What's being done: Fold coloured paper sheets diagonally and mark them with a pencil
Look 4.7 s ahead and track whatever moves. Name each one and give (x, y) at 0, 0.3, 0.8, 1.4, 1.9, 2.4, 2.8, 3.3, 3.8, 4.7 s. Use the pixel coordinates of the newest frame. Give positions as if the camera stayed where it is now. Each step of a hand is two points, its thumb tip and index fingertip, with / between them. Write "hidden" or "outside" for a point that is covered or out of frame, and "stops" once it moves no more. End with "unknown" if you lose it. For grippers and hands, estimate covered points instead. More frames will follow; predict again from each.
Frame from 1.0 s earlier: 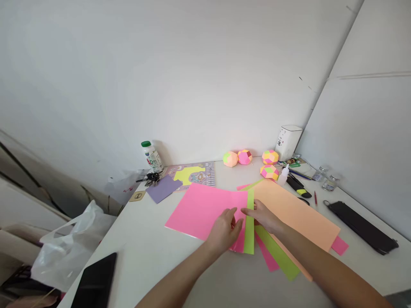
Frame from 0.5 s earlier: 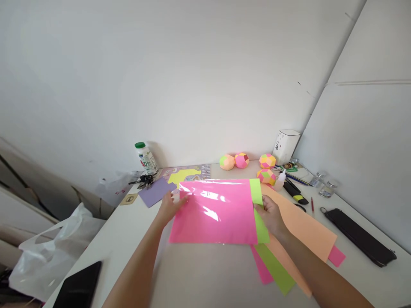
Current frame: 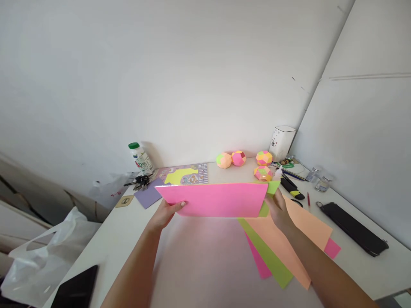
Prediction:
left hand: (185, 200)/(186, 192) (185, 203)/(186, 199) (184, 196)/(186, 192) (189, 206)/(190, 193) (187, 200)/(190, 196) (190, 205)/(192, 195) (191, 207)/(193, 199) (194, 210)/(197, 199) (193, 207)/(195, 204) unknown
right hand: (265, 193)/(262, 182) (274, 196)/(265, 183) unknown

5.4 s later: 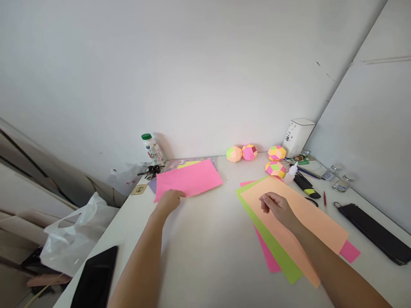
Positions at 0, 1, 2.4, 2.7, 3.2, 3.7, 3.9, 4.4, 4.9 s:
peach paper sheet: (299, 220) (294, 218) (246, 244) (246, 242) (246, 241) (247, 240) (248, 241) (246, 245) (247, 246)
green paper sheet: (271, 241) (272, 240) (241, 275) (233, 266) (231, 269) stops
pink paper sheet: (268, 255) (269, 255) (303, 258) (306, 262) (308, 269) stops
left hand: (186, 196)/(185, 192) (187, 190)/(182, 182) (220, 202)/(221, 195) (216, 198)/(216, 193) (217, 198)/(219, 194) stops
right hand: (263, 195)/(261, 202) (269, 234)/(266, 219) (257, 222)/(259, 210) (261, 225)/(263, 214) (264, 226)/(263, 221) (265, 228)/(267, 222) (265, 229)/(268, 222) (267, 229)/(262, 221) (265, 232)/(252, 216)

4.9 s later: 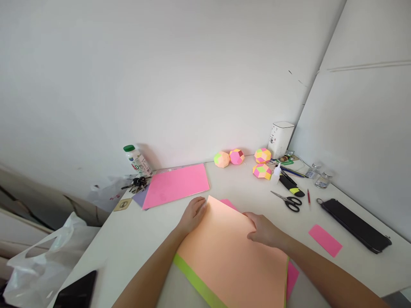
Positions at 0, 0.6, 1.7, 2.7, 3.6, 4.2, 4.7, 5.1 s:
peach paper sheet: (234, 252) (233, 242) (240, 198) (240, 250) (238, 269) (223, 256) stops
green paper sheet: (200, 285) (221, 274) (188, 201) (175, 192) stops
pink paper sheet: (292, 275) (285, 256) (194, 219) (193, 205) stops
left hand: (206, 205)/(208, 202) (197, 203)/(207, 208) (168, 196)/(170, 198) (241, 273)/(241, 229) outside/(258, 306) (234, 252)/(218, 272) unknown
right hand: (252, 236)/(240, 220) (248, 215)/(250, 216) (262, 197)/(266, 200) (252, 223)/(245, 210) (250, 218)/(246, 217) (269, 224)/(264, 227) (256, 222)/(265, 233) (255, 231)/(252, 235)

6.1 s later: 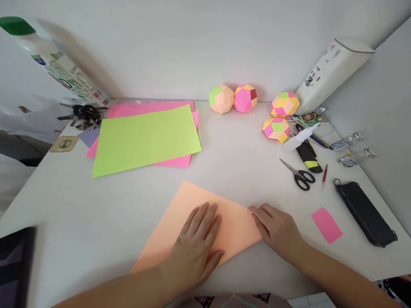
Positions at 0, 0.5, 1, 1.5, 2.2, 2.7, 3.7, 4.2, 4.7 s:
peach paper sheet: (199, 227) (199, 232) (199, 233) (199, 233) (198, 233) (201, 234) (209, 229) (236, 233) (270, 271)
left hand: (218, 248)/(222, 219) (224, 259)/(220, 220) (224, 263)/(219, 221) (225, 262)/(219, 221) (225, 262)/(219, 220) (224, 262)/(220, 220) (222, 256)/(223, 217) (218, 245)/(221, 246) (202, 220)/(217, 214)
right hand: (259, 215)/(249, 210) (263, 222)/(251, 216) (264, 222)/(250, 214) (264, 222)/(251, 216) (264, 222)/(252, 216) (263, 221)/(263, 213) (271, 232)/(273, 221) (320, 268)/(327, 272) outside

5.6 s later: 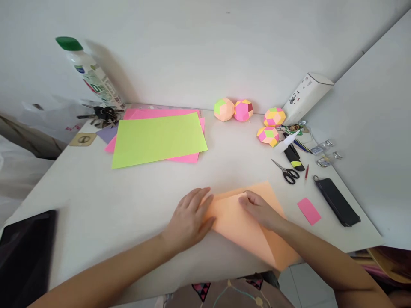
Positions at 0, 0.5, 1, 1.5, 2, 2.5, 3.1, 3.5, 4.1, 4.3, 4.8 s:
peach paper sheet: (252, 222) (242, 227) (241, 224) (237, 222) (236, 220) (235, 218) (235, 218) (235, 219) stops
left hand: (213, 219)/(217, 199) (220, 244)/(227, 224) (208, 253)/(214, 227) (206, 253)/(210, 225) (205, 254)/(209, 224) (205, 255)/(209, 224) stops
right hand: (239, 196)/(247, 205) (240, 200)/(235, 193) (244, 204)/(234, 203) (244, 205)/(237, 201) (244, 204)/(238, 202) (243, 204)/(238, 202) (243, 204)/(237, 201) (243, 205)/(237, 202) (247, 206)/(239, 197) (249, 206)/(241, 198) (251, 206)/(243, 199)

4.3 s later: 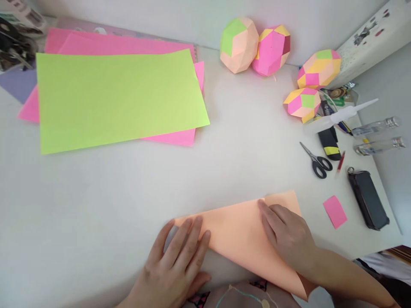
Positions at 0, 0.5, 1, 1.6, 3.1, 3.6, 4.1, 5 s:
peach paper sheet: (249, 233) (249, 234) (250, 234) (253, 232) (253, 232) (250, 235) (249, 234) (256, 240)
left hand: (210, 270)/(209, 233) (211, 267)/(210, 234) (212, 267)/(210, 233) (210, 270)/(208, 231) (209, 269)/(208, 228) (211, 269)/(209, 229) (210, 270)/(210, 229) (212, 280)/(213, 236)
right hand: (269, 213)/(259, 202) (272, 212)/(262, 202) (272, 213)/(262, 202) (266, 211)/(261, 205) (266, 212)/(261, 207) (271, 213)/(260, 203) (273, 213)/(261, 205) (267, 213)/(262, 215)

